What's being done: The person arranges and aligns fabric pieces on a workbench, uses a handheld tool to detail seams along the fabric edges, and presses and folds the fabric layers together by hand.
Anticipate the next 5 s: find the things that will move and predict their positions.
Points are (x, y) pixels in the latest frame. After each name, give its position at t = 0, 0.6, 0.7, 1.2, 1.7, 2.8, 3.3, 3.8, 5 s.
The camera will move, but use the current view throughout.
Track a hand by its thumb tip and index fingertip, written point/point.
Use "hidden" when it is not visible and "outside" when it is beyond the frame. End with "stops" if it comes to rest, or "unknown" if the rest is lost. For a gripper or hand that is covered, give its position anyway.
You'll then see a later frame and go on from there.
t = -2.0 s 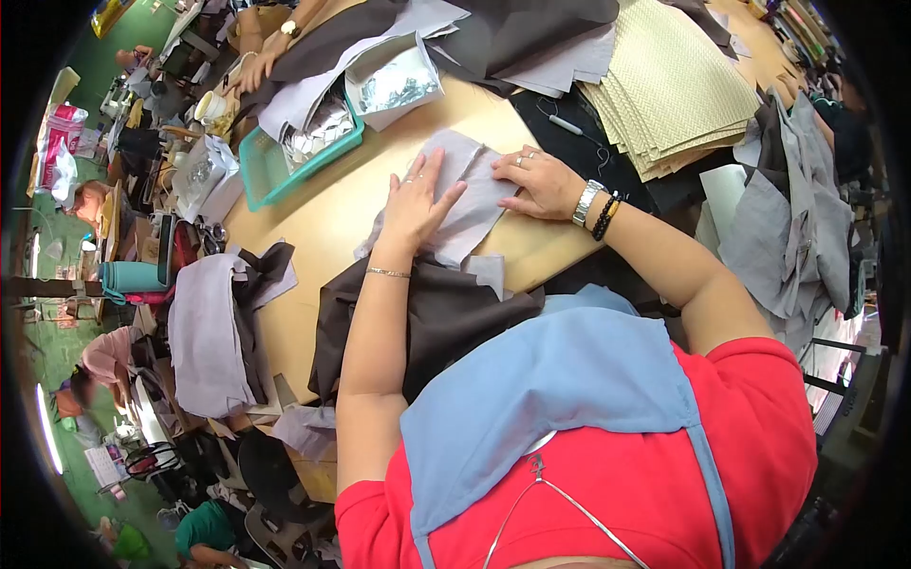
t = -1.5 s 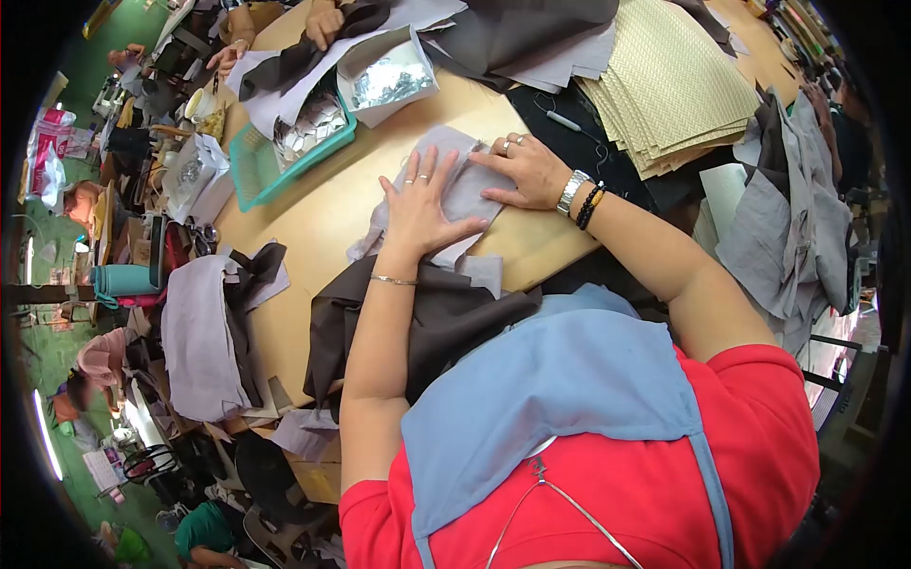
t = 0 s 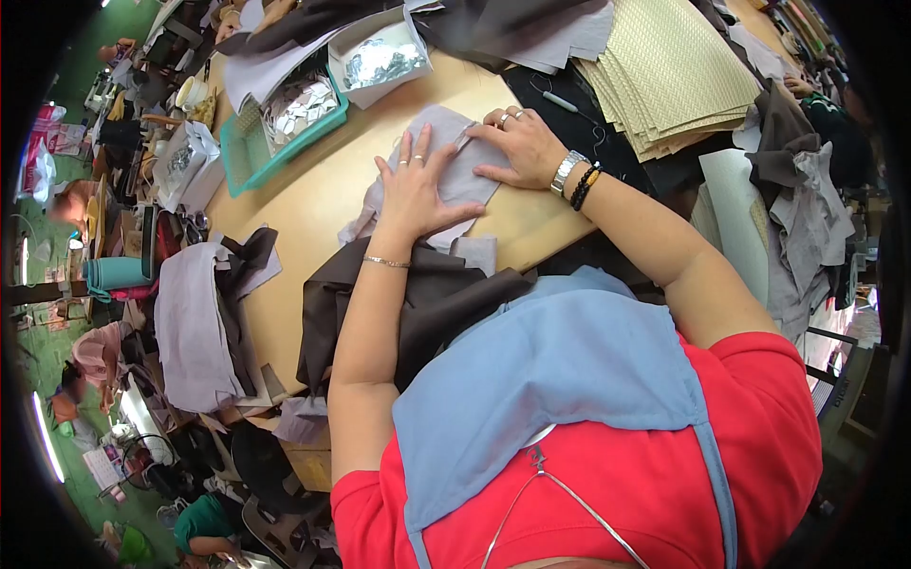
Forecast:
lilac and dark brown sewn fabric piece: (420, 246) (422, 244) (422, 245) (423, 244) (422, 247) (424, 258) (421, 265) (422, 263) (427, 259)
left hand: (480, 211)/(454, 146) (491, 201)/(465, 134) (492, 200)/(465, 133) (493, 197)/(466, 131) (484, 202)/(458, 148) (458, 236)/(424, 200) (444, 249)/(412, 223) (420, 212)/(414, 208) (428, 184)/(419, 180)
right hand: (481, 169)/(473, 135) (481, 163)/(481, 123) (482, 162)/(480, 122) (480, 161)/(478, 116) (480, 166)/(472, 133) (474, 178)/(455, 157) (473, 183)/(439, 175) (469, 184)/(448, 172) (454, 190)/(446, 165)

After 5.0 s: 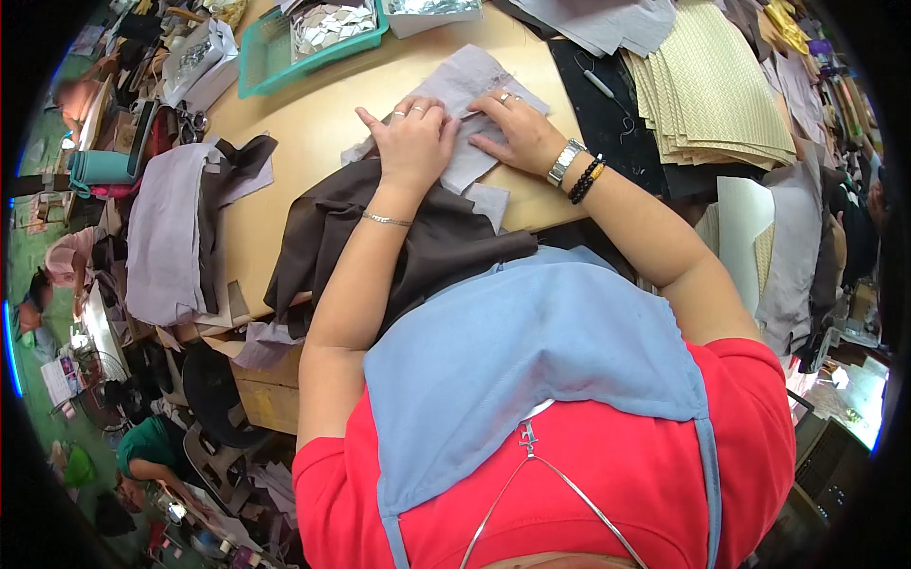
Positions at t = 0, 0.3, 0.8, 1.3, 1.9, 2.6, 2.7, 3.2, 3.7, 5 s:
lilac and dark brown sewn fabric piece: (430, 199) (429, 201) (426, 203) (424, 213) (418, 219) (418, 218) (419, 218) (424, 209) (424, 203) (426, 200)
left hand: (450, 125)/(441, 119) (440, 144)/(435, 139) (438, 148)/(436, 145) (430, 166)/(428, 158) (418, 183)/(410, 173) (414, 192)/(409, 178) (414, 194)/(410, 180) (413, 194)/(412, 181) (411, 191)/(410, 179) (452, 174)/(422, 159)
right hand: (475, 137)/(474, 110) (474, 127)/(467, 119) (486, 124)/(469, 115) (483, 138)/(456, 126) (466, 160)/(433, 145) (457, 170)/(418, 163) (453, 174)/(421, 163) (515, 125)/(489, 97) (452, 197)/(437, 158) (494, 106)/(505, 63)

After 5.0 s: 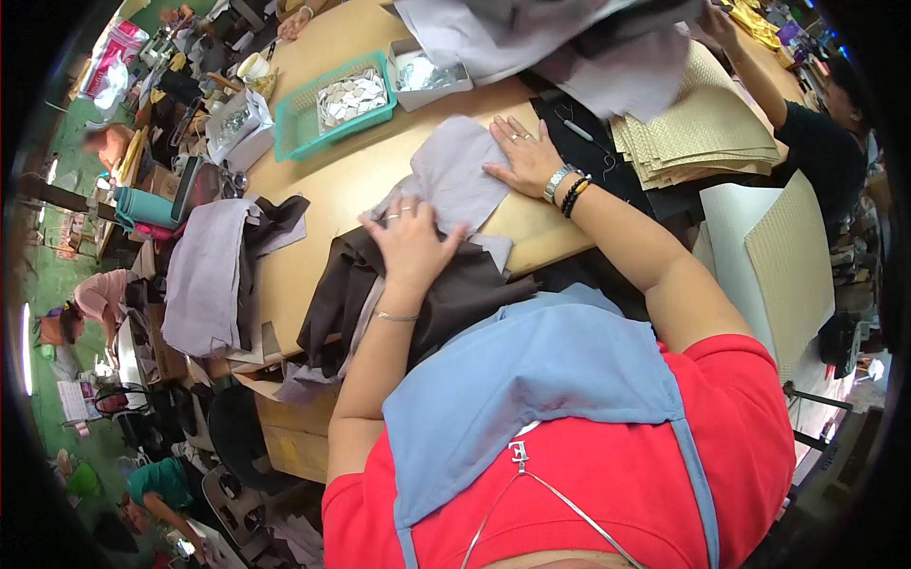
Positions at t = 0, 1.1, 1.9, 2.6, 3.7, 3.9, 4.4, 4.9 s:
lilac and dark brown sewn fabric piece: (434, 245) (443, 252) (765, 76) (745, 119) stops
lilac and dark brown sewn fabric piece: (209, 273) (209, 273) (209, 273) (205, 282) (400, 221) (400, 226) (386, 234) (361, 249)
left hand: (456, 224)/(431, 213) (423, 198)/(447, 191) (454, 233)/(455, 223) (242, 237)/(228, 237) (402, 227)/(408, 226) (271, 257)/(278, 239) (351, 188)/(300, 166) (379, 218)/(373, 211)
right hand: (488, 163)/(495, 125) (472, 260)/(475, 206) (796, 135)/(807, 119) (780, 158)/(785, 150) (514, 201)/(514, 186) (537, 213)/(536, 200) (460, 319)/(441, 304) (451, 192)/(442, 145)

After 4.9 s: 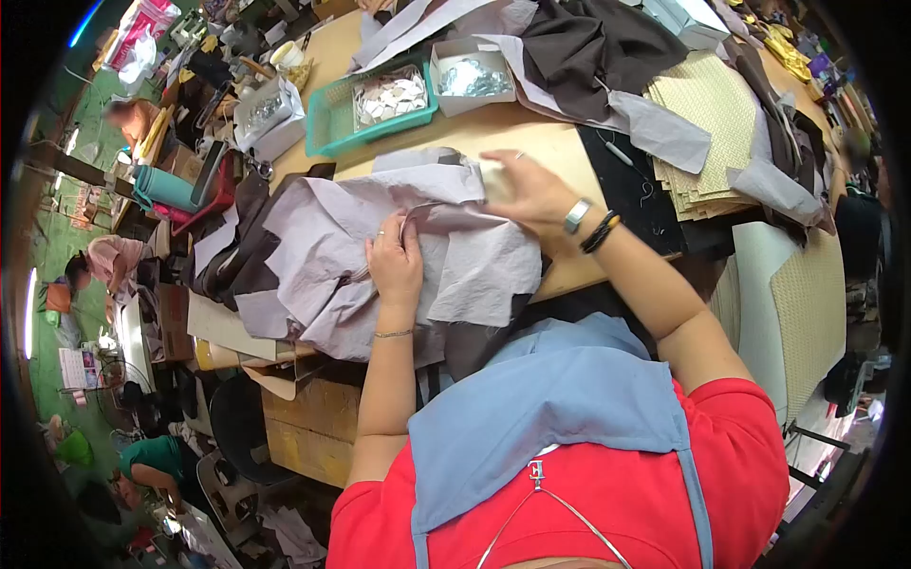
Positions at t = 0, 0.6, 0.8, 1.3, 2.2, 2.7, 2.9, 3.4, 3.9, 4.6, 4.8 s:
lilac and dark brown sewn fabric piece: (391, 256) (403, 228) (357, 279) (371, 292) (374, 271) (403, 248) (390, 262) (340, 254) (400, 280) (411, 272) (407, 272)
left hand: (413, 225)/(407, 217) (285, 245)/(273, 232) (318, 274)/(281, 255) (447, 249)/(443, 218) (399, 163)/(391, 164) (331, 176)/(345, 147) (307, 182)/(333, 152) (205, 191)/(197, 177) (469, 196)/(464, 176) (366, 272)/(318, 244) (333, 281)/(307, 260)
right hand: (489, 205)/(484, 155) (512, 132)/(499, 116) (548, 170)/(535, 175) (512, 225)/(503, 184) (440, 209)/(442, 181) (357, 157)/(337, 148) (334, 173)/(315, 170) (308, 141)/(293, 124) (547, 181)/(566, 141) (523, 229)/(513, 215) (528, 225)/(519, 212)

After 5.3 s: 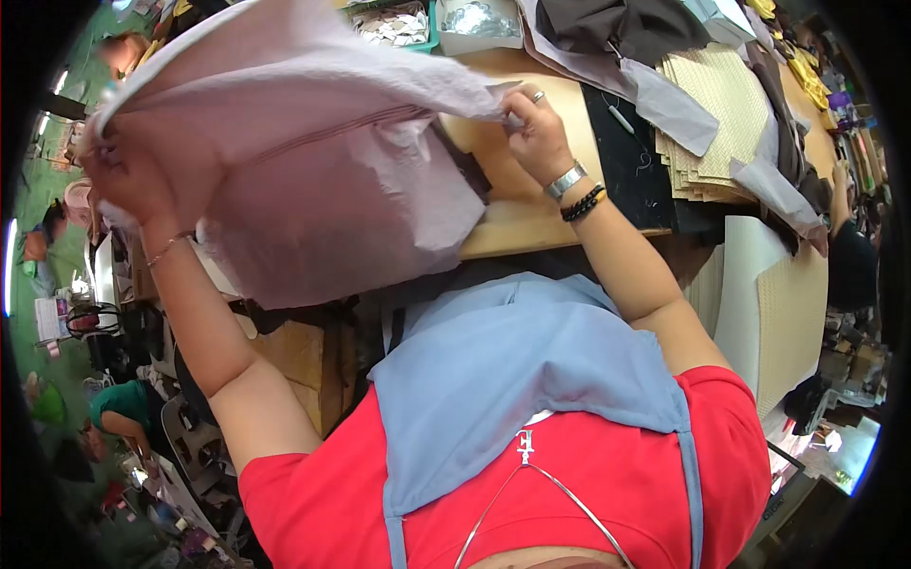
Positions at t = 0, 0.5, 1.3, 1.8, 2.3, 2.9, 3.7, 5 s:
lilac and dark brown sewn fabric piece: (327, 156) (404, 193) (381, 181) (353, 165) (354, 167) (364, 171) (363, 164) (358, 184)
gray-handled seam tool: (621, 118) (621, 118) (621, 118) (621, 118) (621, 118) (621, 118) hidden (582, 114)
left hand: (126, 124)/(121, 114) (305, 206)/(303, 165) (234, 201)/(233, 172) (446, 153)/(428, 120) (447, 151)/(430, 122) (447, 111)/(423, 81) (464, 101)/(450, 79) (504, 186)/(479, 126)
right hand: (515, 121)/(504, 110) (561, 149)/(547, 144) (526, 144)/(523, 135) (506, 13)/(507, 10) (498, 33)/(495, 27) (485, 544)/(402, 561) (488, 56)/(502, 44) (559, 120)/(565, 107)

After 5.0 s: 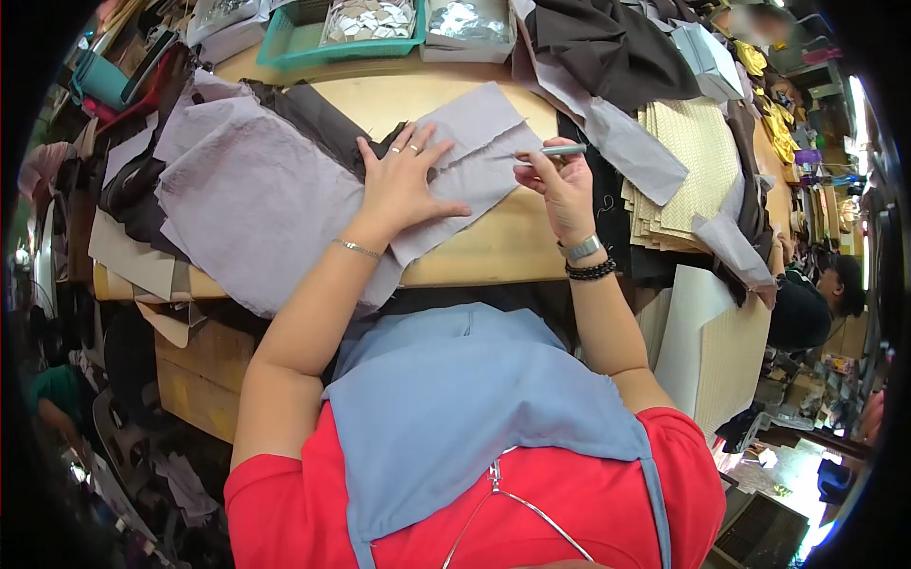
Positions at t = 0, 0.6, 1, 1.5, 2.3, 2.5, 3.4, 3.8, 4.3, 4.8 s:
gray-handled seam tool: (558, 151) (505, 148) (509, 143) (523, 135) (586, 115) (572, 119) (576, 118) (539, 136) (513, 153) (494, 157)
left hand: (462, 213)/(446, 145) (462, 214)/(448, 144) (465, 210)/(456, 154) (465, 208)/(456, 159) (464, 208)/(456, 161) (463, 207)/(458, 160) (464, 208)/(459, 161) (458, 199)/(449, 150) (398, 181)/(406, 167) (427, 208)/(423, 162)
right hand: (535, 155)/(543, 141) (485, 156)/(495, 143) (491, 151)/(503, 137) (507, 142)/(518, 130) (568, 116)/(578, 110) (552, 121)/(563, 114) (561, 121)/(570, 114) (516, 140)/(523, 128) (492, 156)/(501, 147) (473, 167)/(484, 148)

